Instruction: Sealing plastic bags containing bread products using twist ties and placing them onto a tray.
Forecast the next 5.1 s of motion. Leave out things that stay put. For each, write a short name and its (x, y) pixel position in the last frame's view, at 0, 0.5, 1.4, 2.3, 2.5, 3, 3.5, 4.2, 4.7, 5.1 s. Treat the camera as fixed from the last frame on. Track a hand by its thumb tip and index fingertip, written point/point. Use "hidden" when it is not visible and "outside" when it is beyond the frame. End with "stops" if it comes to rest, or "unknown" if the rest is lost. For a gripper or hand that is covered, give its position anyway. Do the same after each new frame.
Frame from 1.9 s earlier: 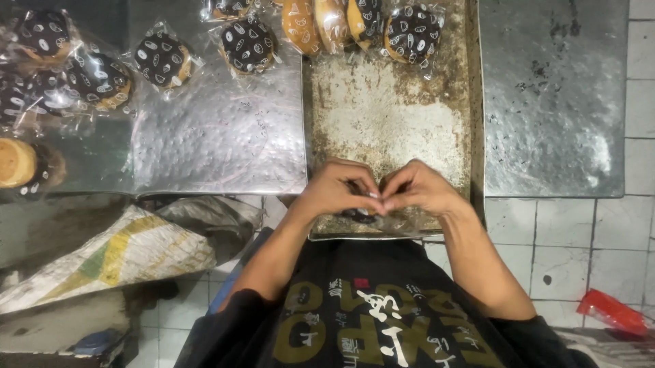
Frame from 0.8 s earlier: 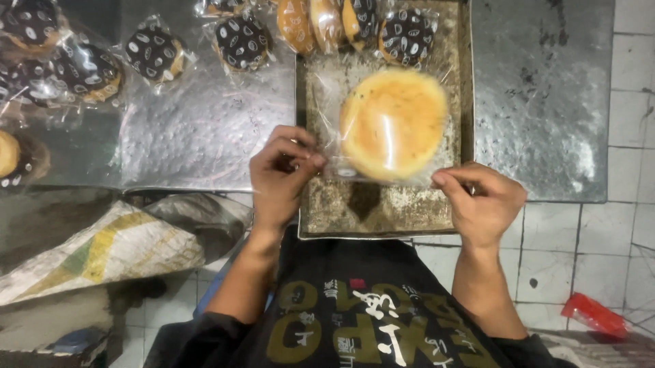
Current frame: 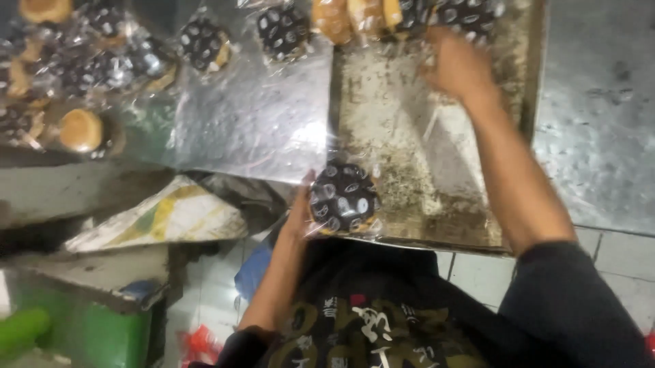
bagged chocolate-topped bun: (343, 198) (393, 146) (460, 21) stops
bagged chocolate-topped bun: (463, 14) (478, 64) (429, 20) stops
bagged chocolate-topped bun: (283, 33) (283, 33) (283, 33) (430, 120) (576, 17) (501, 7) (489, 16) stops
bagged chocolate-topped bun: (205, 46) (205, 46) (205, 46) (205, 46) (205, 46) (205, 46) (200, 45) (261, 120) (320, 119) (316, 85)
bagged chocolate-topped bun: (149, 63) (149, 63) (149, 63) (149, 63) (149, 63) (149, 63) (149, 63) (149, 63) (211, 93) (255, 138)
left hand: (312, 214)/(320, 181) (384, 133)/(381, 131) (262, 68)/(255, 70) (360, 202)/(371, 188) (338, 194)/(348, 179) (257, 155)/(260, 138) (203, 59)/(207, 70) (181, 85)/(185, 75) (204, 106)/(191, 106) (239, 154)/(230, 134)
right hand: (414, 72)/(424, 39) (485, 80)/(503, 57) (474, 91)/(481, 82) (437, 128)/(446, 123) (541, 38)/(622, 31) (475, 43)/(524, 19) (266, 164)/(274, 130) (269, 115)/(277, 111) (315, 117)/(336, 96) (317, 82)/(355, 63)

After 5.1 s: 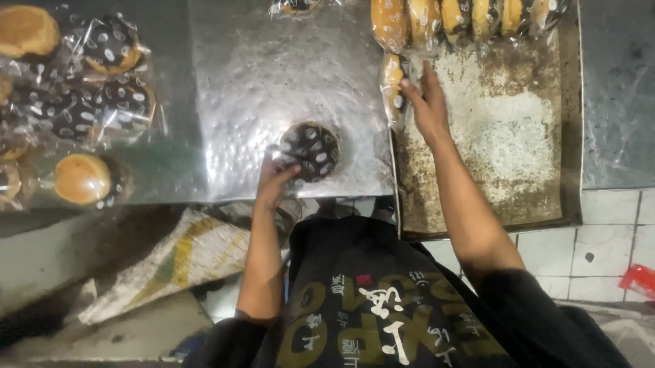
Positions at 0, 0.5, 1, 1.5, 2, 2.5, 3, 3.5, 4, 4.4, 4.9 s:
bagged chocolate-topped bun: (309, 151) (442, 184) (462, 228) (451, 235) (462, 254) (470, 219) (523, 169) (464, 210) (454, 82) (427, 85) (427, 85)
bagged chocolate-topped bun: (83, 179) (83, 179) (83, 179) (83, 179) (83, 179) (83, 179) (83, 179) (83, 179) (83, 179) (83, 179) (101, 173)
left hand: (299, 170)/(282, 151) (410, 151)/(409, 137) (483, 215)/(481, 211) (460, 219)/(452, 213) (471, 241)/(463, 233) (431, 196)/(425, 190) (440, 190)/(437, 187) (427, 199)/(422, 184) (354, 176)/(356, 170) (182, 177)/(173, 173) (115, 178)/(120, 188)
right hand: (402, 83)/(427, 61) (448, 206)/(450, 159) (468, 202)/(463, 199) (493, 234)/(490, 228) (482, 253)/(484, 245) (497, 227)/(525, 167) (546, 199)/(564, 199) (484, 232)/(461, 193) (451, 111)/(471, 70) (459, 116)/(480, 76) (361, 102)/(351, 69)

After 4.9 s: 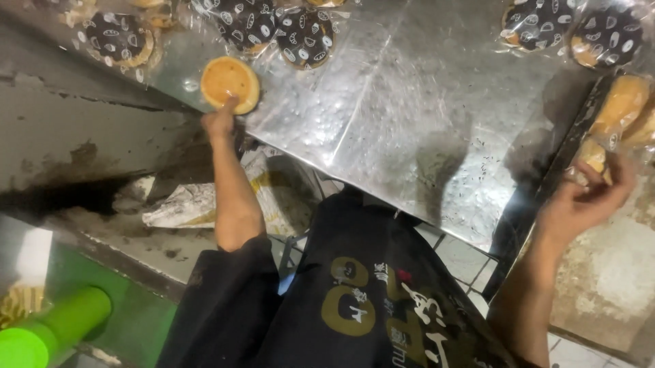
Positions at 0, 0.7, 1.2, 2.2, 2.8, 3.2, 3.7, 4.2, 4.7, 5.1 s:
bagged chocolate-topped bun: (229, 85) (477, 178) (529, 269) outside outside (603, 301) (587, 283) outside (644, 195) (649, 189)
left hand: (236, 97)/(228, 105) (410, 144)/(412, 180) (534, 217)/(535, 217) (629, 321)/(616, 311) outside/(636, 312) (561, 273)/(548, 265) (605, 301)/(566, 259) (554, 284)/(560, 266) (355, 129)/(356, 118) (284, 56)/(289, 69)
right hand: (574, 180)/(615, 156) (453, 204)/(465, 174) (582, 286)/(554, 231) (602, 332)/(624, 284) outside (611, 316)/(611, 307) (608, 306)/(619, 284) outside (609, 197)/(638, 198) (616, 173)/(619, 166)

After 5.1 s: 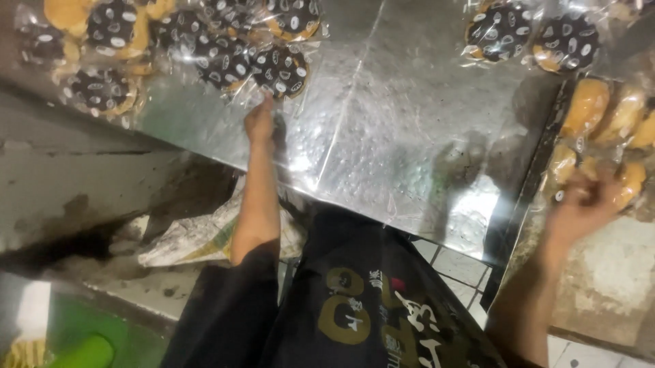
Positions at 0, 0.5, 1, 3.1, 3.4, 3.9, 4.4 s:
bagged chocolate-topped bun: (279, 72) (419, 155) (537, 296) (644, 321) outside outside outside
left hand: (261, 90)/(268, 100) (386, 158)/(386, 162) (560, 260)/(559, 243) (600, 319)/(583, 310) (625, 334)/(603, 327) (622, 314)/(604, 315) (617, 321)/(602, 309)
right hand: (587, 175)/(588, 168) (446, 195)/(479, 151) (540, 302)/(563, 245) outside outside outside outside

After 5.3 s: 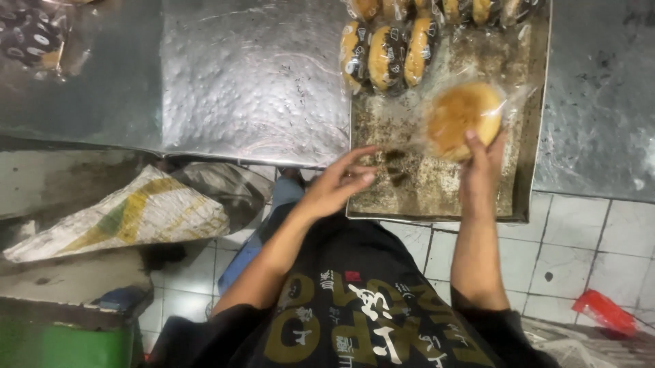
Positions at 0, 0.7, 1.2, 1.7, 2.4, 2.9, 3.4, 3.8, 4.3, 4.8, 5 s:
bagged chocolate-topped bun: (464, 121) (446, 46) stops
bagged chocolate-topped bun: outside outside outside (274, 50) (478, 65) (476, 55) stops
bagged chocolate-topped bun: hidden outside outside outside outside outside outside outside (432, 87) (510, 67) (504, 57)
left hand: (374, 178)/(377, 146) (236, 26)/(240, 26) outside (231, 64)/(232, 65) (305, 109)/(309, 112) (277, 18)/(281, 18) outside outside (390, 153)/(394, 142) (357, 159)/(361, 146) (317, 143)/(325, 134)
right hand: (470, 127)/(492, 117) (455, 66)/(493, 63) (397, 102)/(429, 92) (269, 106)/(311, 32) (469, 74)/(500, 59) (469, 109)/(501, 109) (398, 155)/(409, 147) (377, 93)/(408, 75) (415, 124)/(440, 82) (496, 72)/(531, 66) (494, 69)/(521, 59)

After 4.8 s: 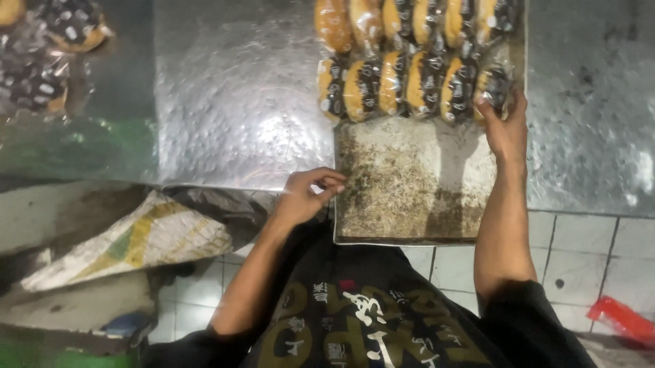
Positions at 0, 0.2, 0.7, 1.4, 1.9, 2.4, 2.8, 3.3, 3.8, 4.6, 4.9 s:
bagged chocolate-topped bun: (75, 25) (76, 24) (78, 24) (81, 23) (123, 50) (293, 154) (378, 217) (423, 245) (398, 279) (376, 254) (378, 217)
left hand: (342, 194)/(345, 182) (302, 181)/(310, 172) (153, 129)/(158, 123) (86, 42)/(103, 50) (115, 57)/(126, 59) (286, 120)/(289, 120) (348, 155)/(357, 159) (401, 191)/(406, 192) (407, 253)/(404, 244) (332, 173)/(336, 173) (331, 174)/(335, 178)
right hand: (478, 99)/(515, 90) (478, 94)/(505, 83) (484, 99)/(507, 101) (388, 120)/(402, 95) (317, 98)/(323, 79) (318, 176)/(326, 142) (389, 219)/(390, 185) (456, 209)/(435, 211) (403, 256)/(404, 246) (431, 221)/(430, 221) (446, 214)/(438, 222)

